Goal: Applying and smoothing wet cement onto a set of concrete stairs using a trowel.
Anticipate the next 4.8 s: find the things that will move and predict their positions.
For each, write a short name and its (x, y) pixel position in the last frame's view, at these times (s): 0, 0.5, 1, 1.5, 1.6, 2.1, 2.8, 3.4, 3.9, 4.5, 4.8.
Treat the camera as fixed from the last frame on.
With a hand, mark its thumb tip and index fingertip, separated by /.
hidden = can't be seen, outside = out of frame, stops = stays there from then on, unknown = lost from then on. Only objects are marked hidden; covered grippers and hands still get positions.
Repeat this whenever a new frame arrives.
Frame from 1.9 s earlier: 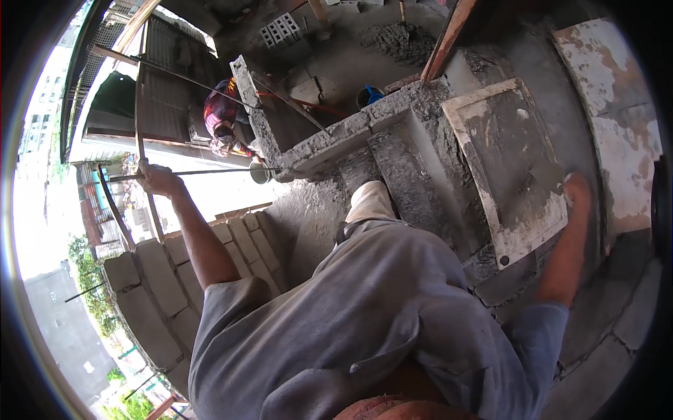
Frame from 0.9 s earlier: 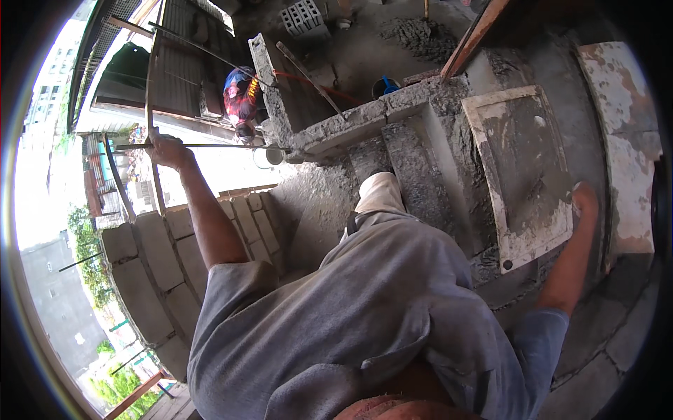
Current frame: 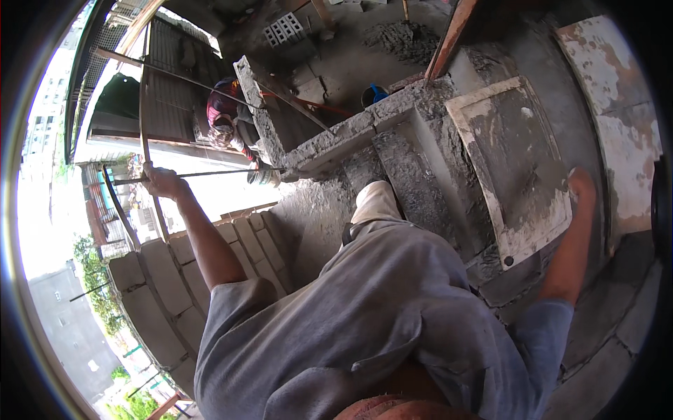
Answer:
cement-covered trowel: (557, 183) (556, 181) (553, 178) (550, 179) (551, 180) (553, 180) (548, 169) (553, 178) (551, 180) (554, 183) (554, 186)

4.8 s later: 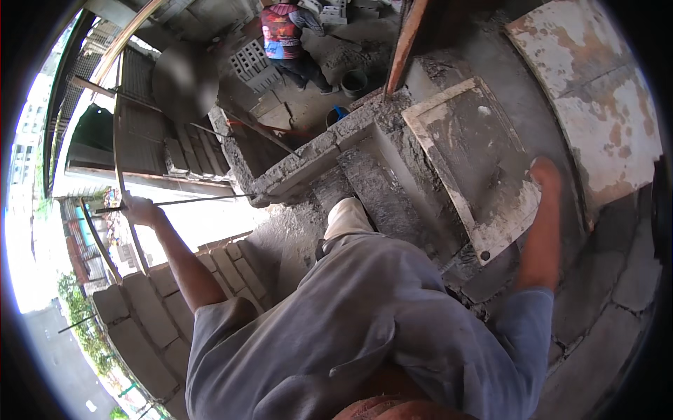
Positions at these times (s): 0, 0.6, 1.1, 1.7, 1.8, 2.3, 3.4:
cement-covered trowel: (517, 173) (515, 166) (512, 164) (512, 161) (511, 160) (517, 166) (512, 158)
right hand: (533, 166)/(536, 165) (531, 163)/(531, 160) (531, 161)/(531, 158) (526, 151)/(530, 145) (527, 151)/(531, 144) (534, 160)/(537, 154) (531, 158)/(532, 154)

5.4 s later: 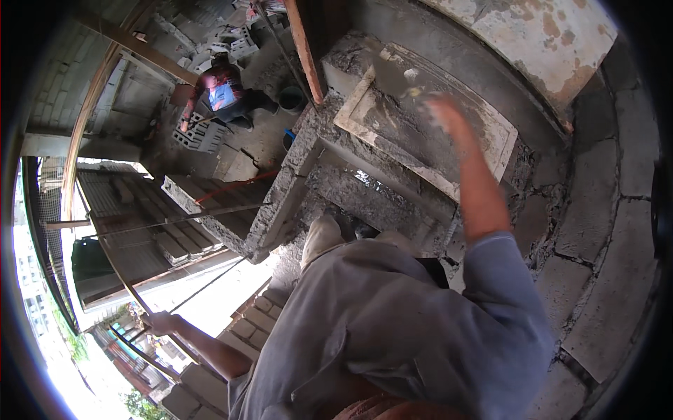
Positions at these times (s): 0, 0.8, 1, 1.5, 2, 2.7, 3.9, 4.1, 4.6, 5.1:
cement-covered trowel: (408, 86) (356, 78) (346, 72) (340, 52) (333, 53) (341, 46) (448, 132) (451, 140) (469, 127) (437, 145)
left hand: (150, 316)/(145, 319) (151, 324)/(145, 325) (151, 325)/(147, 327) (151, 325)/(149, 328) (152, 324)/(151, 327) (149, 320)/(150, 324) (152, 320)/(154, 324) (166, 336)/(171, 340) (173, 292)/(171, 273) (165, 211)/(177, 194)
right hand: (413, 95)/(414, 97) (363, 74)/(361, 77) (357, 71)/(355, 75) (349, 50)/(347, 53) (347, 52)/(344, 55) (349, 47)/(347, 49) (452, 145)/(458, 142) (452, 149)/(459, 146) (468, 119)/(475, 112) (436, 122)/(437, 116)

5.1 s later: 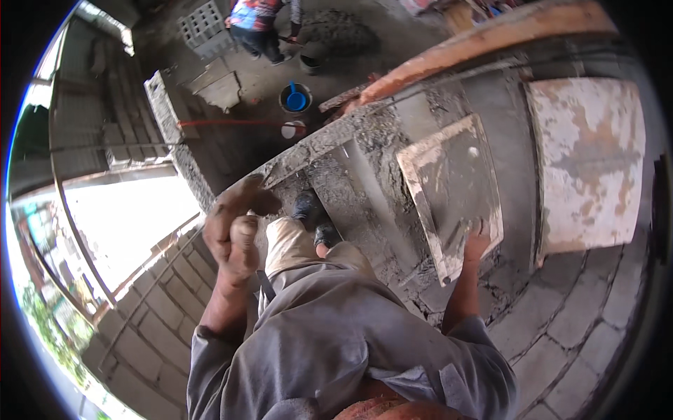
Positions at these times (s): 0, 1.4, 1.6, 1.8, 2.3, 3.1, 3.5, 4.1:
left hand: (240, 224)/(244, 176) (379, 286)/(373, 273) (254, 268)/(253, 261) (252, 297)/(252, 295) (268, 256)/(269, 251) (273, 268)/(268, 259) (274, 266)/(268, 257) (279, 268)/(271, 259)
right hand: (477, 219)/(480, 214) (452, 270)/(453, 266) (452, 265)/(451, 263) (448, 267)/(447, 265) (456, 258)/(456, 254) (444, 268)/(443, 266) (443, 262)/(442, 260) (443, 262)/(441, 260)

